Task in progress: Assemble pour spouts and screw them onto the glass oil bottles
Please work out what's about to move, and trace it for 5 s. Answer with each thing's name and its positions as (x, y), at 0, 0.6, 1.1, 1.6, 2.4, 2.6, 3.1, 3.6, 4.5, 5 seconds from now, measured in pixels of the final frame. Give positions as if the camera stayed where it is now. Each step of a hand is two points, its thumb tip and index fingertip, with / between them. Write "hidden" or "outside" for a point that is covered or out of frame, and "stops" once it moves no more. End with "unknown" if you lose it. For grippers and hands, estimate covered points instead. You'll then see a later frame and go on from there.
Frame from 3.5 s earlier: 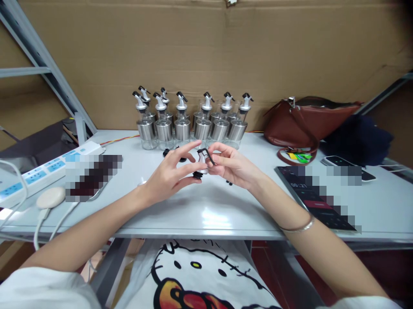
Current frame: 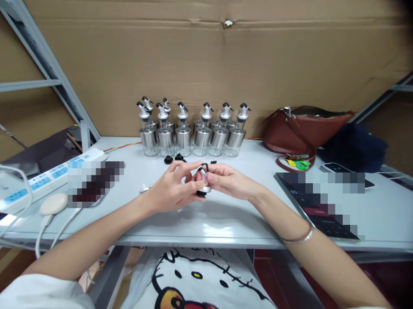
silver pour spout with black stopper: (203, 183) (202, 179) (220, 155) (235, 154) (266, 136) (273, 133) (253, 141) (240, 146) (235, 151) (232, 158)
glass oil bottle with steel sleeve: hidden hidden hidden hidden hidden (222, 179) (221, 191) (219, 191) (218, 192) (217, 196)
left hand: (203, 197)/(204, 185) (203, 190)/(201, 179) (181, 90)/(183, 81) (192, 113)/(187, 111) unknown
right hand: (207, 176)/(200, 181) (204, 188)/(194, 162) (220, 150)/(215, 147) (227, 138)/(225, 157) (275, 124)/(259, 136) (268, 129)/(264, 138) (233, 155)/(247, 137) (233, 168)/(231, 144) (245, 173)/(233, 157) (248, 180)/(228, 167)

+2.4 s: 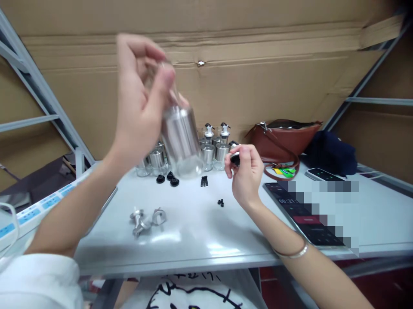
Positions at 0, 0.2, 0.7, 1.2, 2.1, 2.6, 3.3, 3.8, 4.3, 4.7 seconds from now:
silver pour spout with black stopper: (235, 156) (238, 154) (220, 163) (210, 168) (207, 173) (206, 179) (205, 177) (150, 62) (173, 94) (173, 126)
glass oil bottle with steel sleeve: hidden (194, 200) (202, 210) (200, 209) (200, 211) (199, 214) (200, 212) (170, 96) (175, 121) (175, 143)
right hand: (243, 144)/(234, 154) (237, 150)/(237, 156) (210, 175)/(218, 159) (211, 186)/(205, 166) (220, 191)/(208, 177) (224, 197)/(206, 187) (226, 187)/(231, 161) (230, 184)/(233, 162) (216, 187)/(210, 173) (210, 189)/(203, 177)

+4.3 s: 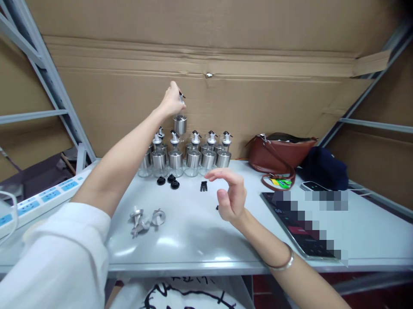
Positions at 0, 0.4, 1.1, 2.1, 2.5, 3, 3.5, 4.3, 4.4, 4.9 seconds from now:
silver pour spout with black stopper: (181, 100) (177, 130) hidden (176, 133) stops
glass oil bottle with steel sleeve: (180, 125) (177, 147) hidden hidden hidden hidden hidden hidden hidden hidden
silver pour spout body: (158, 218) (158, 218) (158, 218) (177, 212) (197, 201) (199, 206) (195, 209) (197, 221) stops
small black spout cap: hidden hidden hidden hidden hidden hidden hidden (219, 208) (217, 206) (203, 203)
left hand: (192, 108)/(182, 93) (193, 129)/(179, 113) (190, 123)/(193, 118) (172, 217)/(182, 212) (196, 216)/(201, 212) (198, 223)/(206, 210) (201, 226)/(203, 213) (202, 241)/(203, 224) (202, 241)/(203, 224) (204, 244)/(207, 229)
right hand: (218, 191)/(214, 177) (213, 192)/(207, 180) (199, 189)/(194, 192) (198, 186)/(192, 188) (199, 184)/(198, 191) (200, 200)/(196, 202) (197, 201)/(197, 203) (219, 207)/(220, 208) (217, 205)/(218, 208) (201, 202)/(199, 205)

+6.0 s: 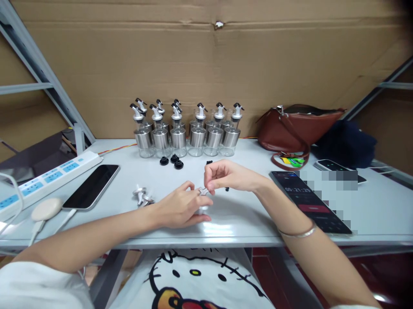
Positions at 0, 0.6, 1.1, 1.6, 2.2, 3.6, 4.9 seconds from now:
silver pour spout body: (204, 198) (206, 201) (206, 201) (206, 186) (205, 177) (202, 171) (195, 168)
black ribbed stopper: (164, 160) (164, 160) (164, 160) (164, 160) (163, 160) (193, 172) (189, 171)
left hand: (211, 218)/(210, 206) (209, 224)/(215, 211) (209, 222)/(214, 212) (186, 175)/(190, 171) (161, 162)/(166, 160) (192, 174)/(188, 170) (193, 176)/(184, 174)
right hand: (207, 188)/(211, 188) (212, 194)/(196, 199) (212, 194)/(200, 198) (209, 183)/(208, 181) (208, 170)/(208, 171) (204, 170)/(210, 167) (194, 171)/(196, 168)

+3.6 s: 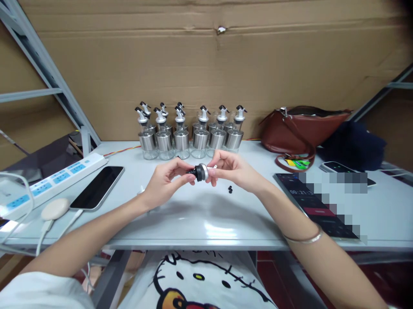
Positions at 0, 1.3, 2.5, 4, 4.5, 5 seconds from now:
silver pour spout body: (205, 173) (198, 170) (194, 175) (195, 178) (194, 169) (194, 170)
black ribbed stopper: (197, 173) (193, 173) (193, 179) (194, 184) (194, 176) (193, 177)
left hand: (195, 176)/(191, 172) (196, 177)/(187, 175) (194, 184)/(189, 168) (193, 190)/(189, 173) (195, 183)/(193, 169) (194, 185)/(194, 171)
right hand: (207, 172)/(213, 169) (197, 172)/(199, 169) (197, 186)/(193, 175) (199, 191)/(199, 181) (195, 180)/(201, 170) (195, 181)/(200, 171)

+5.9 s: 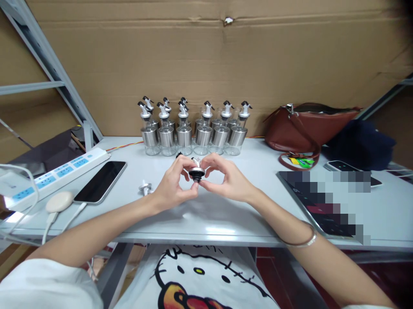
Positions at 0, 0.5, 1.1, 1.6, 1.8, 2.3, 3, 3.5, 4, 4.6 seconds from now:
silver pour spout body: (197, 168) (197, 169) (198, 170) (198, 170) (197, 170) (193, 167) (200, 175) (203, 178) (205, 177) (204, 168)
black ribbed stopper: (197, 175) (197, 177) (200, 177) (200, 176) (197, 177) (192, 176) (197, 185) (199, 187) (203, 186) (201, 178)
black spout lever: hidden hidden hidden hidden hidden hidden (217, 165) (219, 169) (216, 166) (206, 159)
left hand: (195, 183)/(196, 171) (196, 184)/(199, 172) (202, 183)/(199, 172) (202, 183)/(199, 173) (197, 183)/(198, 174) (190, 180)/(195, 171) (193, 185)/(201, 179) (195, 187)/(204, 182) (199, 187)/(207, 180) (197, 180)/(204, 174)
right hand: (201, 182)/(202, 172) (204, 181)/(204, 172) (208, 183)/(202, 169) (206, 184)/(203, 171) (203, 185)/(203, 172) (212, 163)/(206, 160) (224, 169)/(217, 170) (220, 172)/(224, 174) (221, 168)/(222, 171) (208, 167)/(209, 162)

